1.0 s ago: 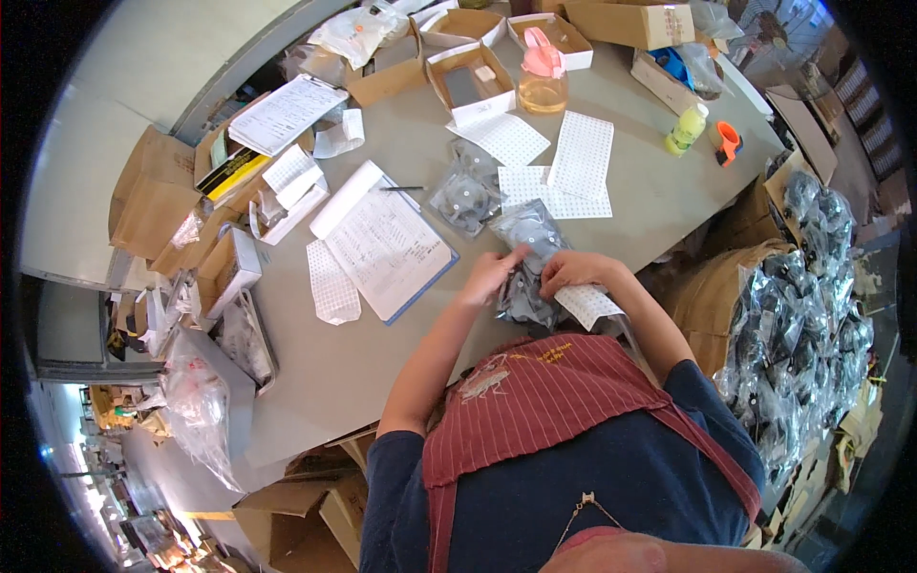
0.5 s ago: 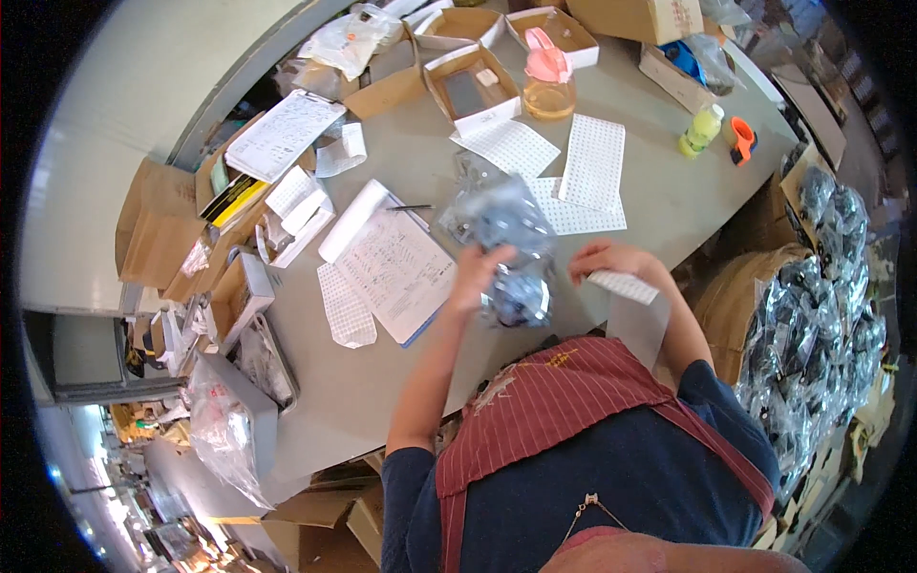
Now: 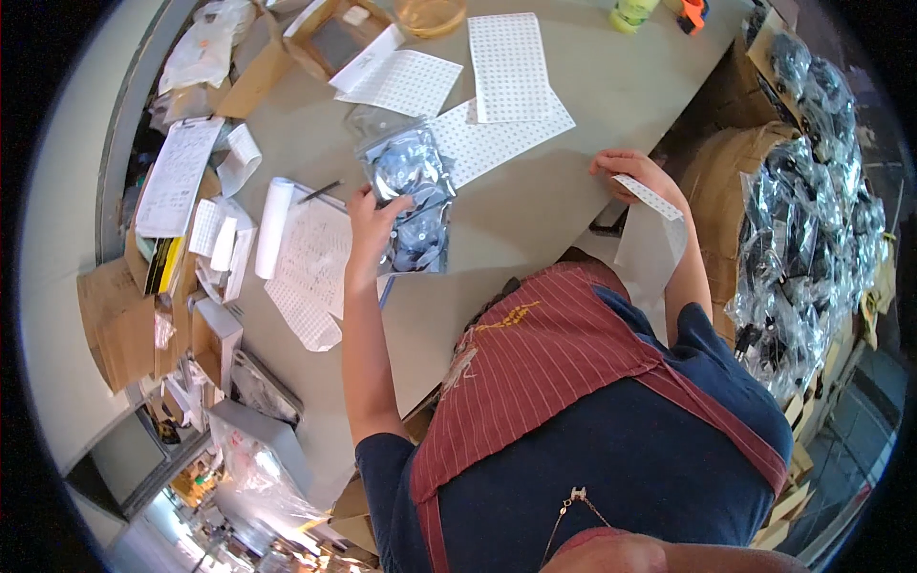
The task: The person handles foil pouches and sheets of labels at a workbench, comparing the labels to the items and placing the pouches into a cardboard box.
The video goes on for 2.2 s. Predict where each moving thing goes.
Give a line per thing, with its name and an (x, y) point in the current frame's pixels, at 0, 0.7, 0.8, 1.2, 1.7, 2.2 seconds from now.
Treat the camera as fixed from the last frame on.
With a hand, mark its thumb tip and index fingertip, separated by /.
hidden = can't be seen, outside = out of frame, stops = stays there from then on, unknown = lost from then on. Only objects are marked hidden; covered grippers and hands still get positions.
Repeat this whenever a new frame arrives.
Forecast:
foil pouch bundle with dark parts: (411, 198) (410, 195) (394, 172) (399, 144) (397, 148) (342, 252)
small foil pouch with grey parts: (375, 135) hidden hidden hidden (372, 96) (268, 258)
partly used white label sheet: (651, 209) (573, 268) (574, 264) (567, 257) (564, 257) (542, 275)
left hand: (408, 198)/(400, 189) (393, 196)/(389, 190) (375, 175)/(372, 170) (383, 141)/(379, 127) (373, 132)/(368, 127) (300, 284)/(290, 262)
right hand: (602, 159)/(596, 173) (515, 250)/(511, 254) (517, 246)/(514, 250) (515, 233)/(508, 238) (515, 235)/(509, 242) (495, 285)/(502, 284)

